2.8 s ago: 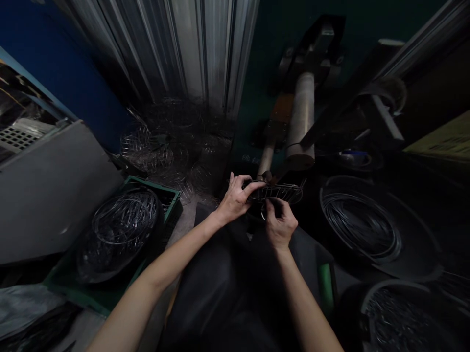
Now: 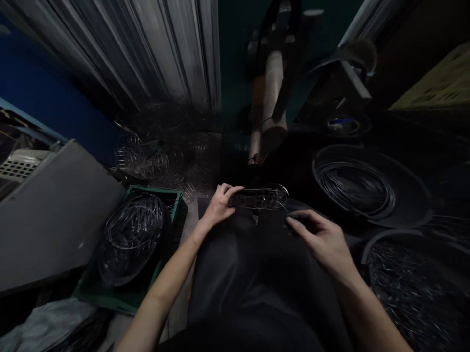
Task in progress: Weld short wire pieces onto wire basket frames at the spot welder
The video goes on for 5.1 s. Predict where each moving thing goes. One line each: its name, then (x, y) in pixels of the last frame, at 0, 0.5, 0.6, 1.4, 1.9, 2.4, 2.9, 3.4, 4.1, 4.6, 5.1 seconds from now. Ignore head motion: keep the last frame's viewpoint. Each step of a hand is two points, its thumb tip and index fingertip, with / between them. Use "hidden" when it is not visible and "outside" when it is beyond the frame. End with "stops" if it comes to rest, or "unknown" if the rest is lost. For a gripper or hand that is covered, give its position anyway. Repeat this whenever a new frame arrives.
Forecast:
oval wire basket frame: (257, 198) (263, 192) (265, 191) (258, 190) (260, 185) (262, 175) (264, 173) (258, 171) (257, 173) (254, 174) (263, 201)
short wire piece: (284, 210) (262, 194) (262, 194) (268, 195) (263, 188) (262, 180) (262, 177) (260, 176) hidden hidden hidden
left hand: (231, 206)/(242, 188) (244, 200)/(254, 183) (243, 199)/(254, 182) (238, 197)/(253, 180) (242, 192)/(253, 177) (242, 186)/(253, 171) (243, 182)/(253, 168) (241, 180)/(251, 166) (240, 186)/(227, 165) (235, 184)/(228, 168) (239, 206)/(243, 186)
right hand: (287, 222)/(288, 221) (261, 196)/(263, 198) (262, 196)/(263, 198) (267, 195)/(271, 197) (264, 191)/(264, 191) (264, 186)/(263, 184) (263, 184)/(262, 182) (262, 181)/(261, 180) (390, 249)/(398, 243) (368, 286)/(372, 285) unknown

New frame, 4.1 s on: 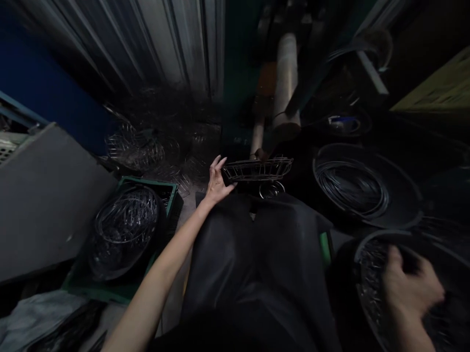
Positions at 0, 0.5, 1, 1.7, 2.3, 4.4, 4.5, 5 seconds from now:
oval wire basket frame: (257, 169) (254, 170) (262, 198) (263, 197) (263, 179) (255, 185) (260, 189) (257, 206)
short wire piece: hidden hidden hidden (267, 198) (260, 183) hidden hidden hidden
left hand: (239, 182)/(227, 159) (233, 179)/(227, 162) (238, 203)/(243, 182) (250, 202)/(256, 186) (249, 188)/(255, 172) (231, 193)/(229, 174) (233, 198)/(234, 178) (240, 207)/(250, 189)
right hand: (383, 248)/(389, 241) (354, 278)/(357, 278) unknown

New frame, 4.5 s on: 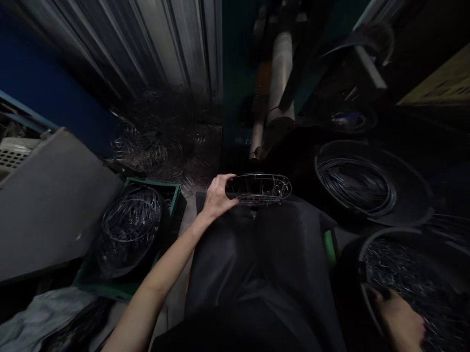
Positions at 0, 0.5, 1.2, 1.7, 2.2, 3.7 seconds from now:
oval wire basket frame: (258, 188) (257, 204) (255, 188) (255, 178) (257, 171) (256, 169)
short wire piece: hidden hidden (259, 189) (259, 181) (260, 174) (259, 173)
left hand: (232, 197)/(232, 178) (240, 206)/(249, 188) (248, 196)/(252, 179) (248, 188)/(252, 171) (249, 181)/(253, 165) (250, 178)/(252, 163)
right hand: (370, 284)/(373, 290) (333, 242)/(331, 241) (262, 190)/(262, 191) (260, 184)/(260, 184) (261, 178)/(260, 177) (260, 176)/(262, 177)

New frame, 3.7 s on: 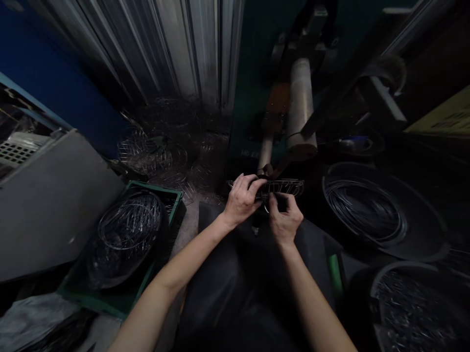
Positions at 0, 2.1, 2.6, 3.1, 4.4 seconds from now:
oval wire basket frame: (268, 187) (264, 188) (266, 218) (271, 227) (269, 192)
left hand: (260, 195)/(264, 181) (242, 196)/(235, 176) (247, 222)/(255, 201) (256, 226)/(269, 211) (258, 203)/(265, 184)

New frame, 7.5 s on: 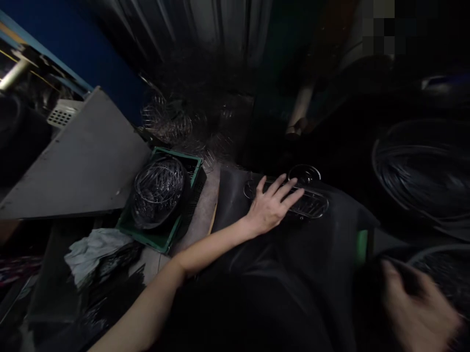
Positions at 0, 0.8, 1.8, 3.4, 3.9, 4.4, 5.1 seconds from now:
oval wire basket frame: (288, 198) (291, 194) (295, 145) (289, 195) (291, 193) (287, 186) (295, 183)
short wire piece: hidden (300, 193) (298, 150) hidden hidden hidden hidden
left hand: (283, 207)/(300, 191) (278, 200)/(290, 180) (282, 157)/(292, 135) (272, 204)/(274, 169) (264, 192)/(271, 172) (273, 195)/(279, 173) (284, 190)/(292, 169)

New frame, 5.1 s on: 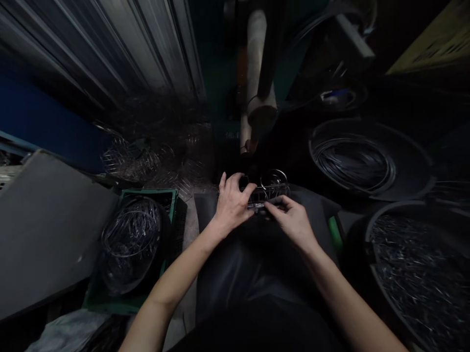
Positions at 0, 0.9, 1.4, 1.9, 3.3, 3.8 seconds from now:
oval wire basket frame: (260, 197) (254, 172) (253, 164) (252, 161) (250, 169) (252, 164)
short wire piece: (264, 202) (253, 177) (252, 168) stops
left hand: (254, 205)/(253, 185) (245, 185)/(244, 164) (244, 175)/(242, 155) (239, 166)/(239, 153) (245, 180)/(238, 165) (245, 176)/(240, 162)
right hand: (264, 202)/(268, 205) (255, 181)/(255, 180) (253, 173)/(254, 173) (253, 170)/(251, 173) (254, 179)/(254, 177) (254, 175)/(255, 174)

